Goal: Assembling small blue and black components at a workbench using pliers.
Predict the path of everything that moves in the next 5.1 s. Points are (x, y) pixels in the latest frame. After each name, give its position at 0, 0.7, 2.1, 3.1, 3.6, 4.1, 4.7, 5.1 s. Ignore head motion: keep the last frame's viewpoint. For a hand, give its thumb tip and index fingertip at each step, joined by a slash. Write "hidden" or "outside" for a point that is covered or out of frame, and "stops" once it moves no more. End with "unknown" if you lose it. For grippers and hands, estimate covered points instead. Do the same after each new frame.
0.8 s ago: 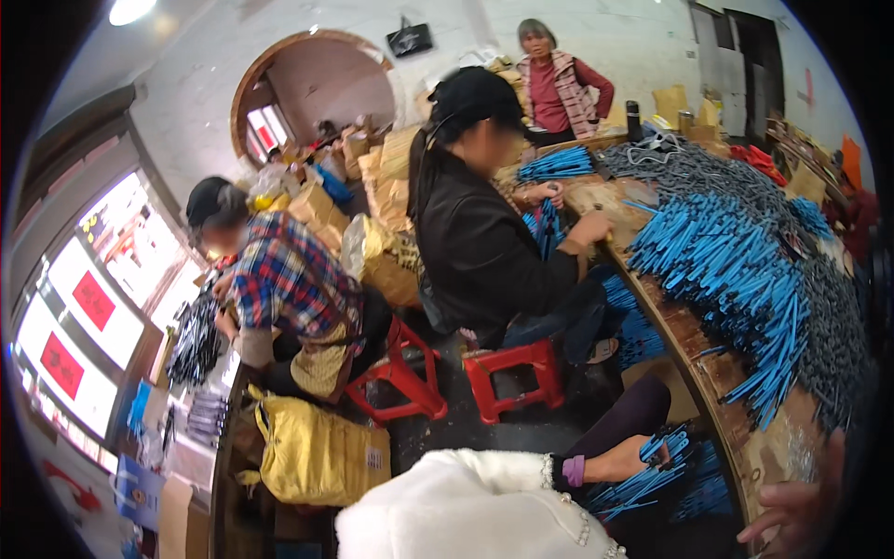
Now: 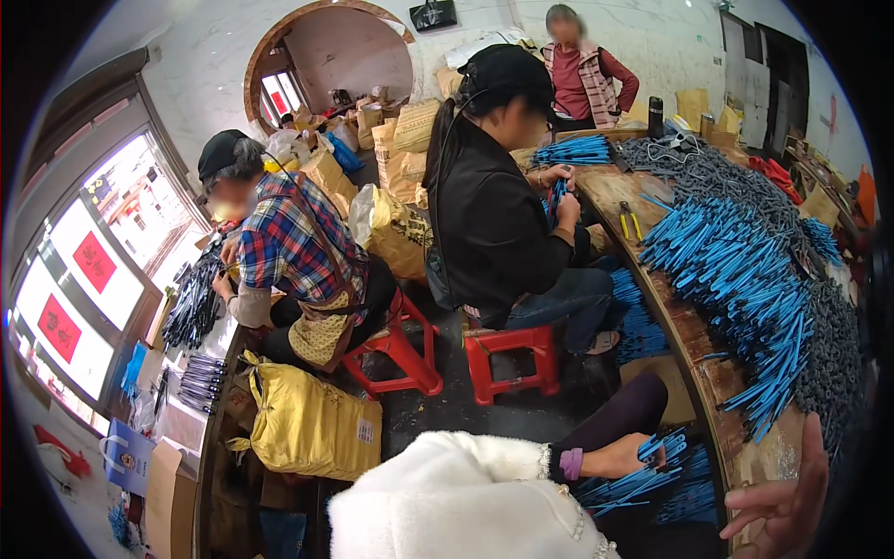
blue and black umbrella rib assembly: (640, 472) (641, 481) (647, 501) (638, 458) (641, 449) (633, 465) (628, 480) (629, 468)
yellow-handled pliers: hidden hidden outside (713, 496) (688, 504) (663, 510) (641, 508) (642, 502)
left hand: (656, 468)/(656, 464) (653, 480)/(657, 474) (650, 513)/(654, 507) (641, 461)/(652, 457) (648, 447)/(652, 443) (632, 465)/(643, 462) (640, 483)/(649, 478) (634, 477)/(640, 474)

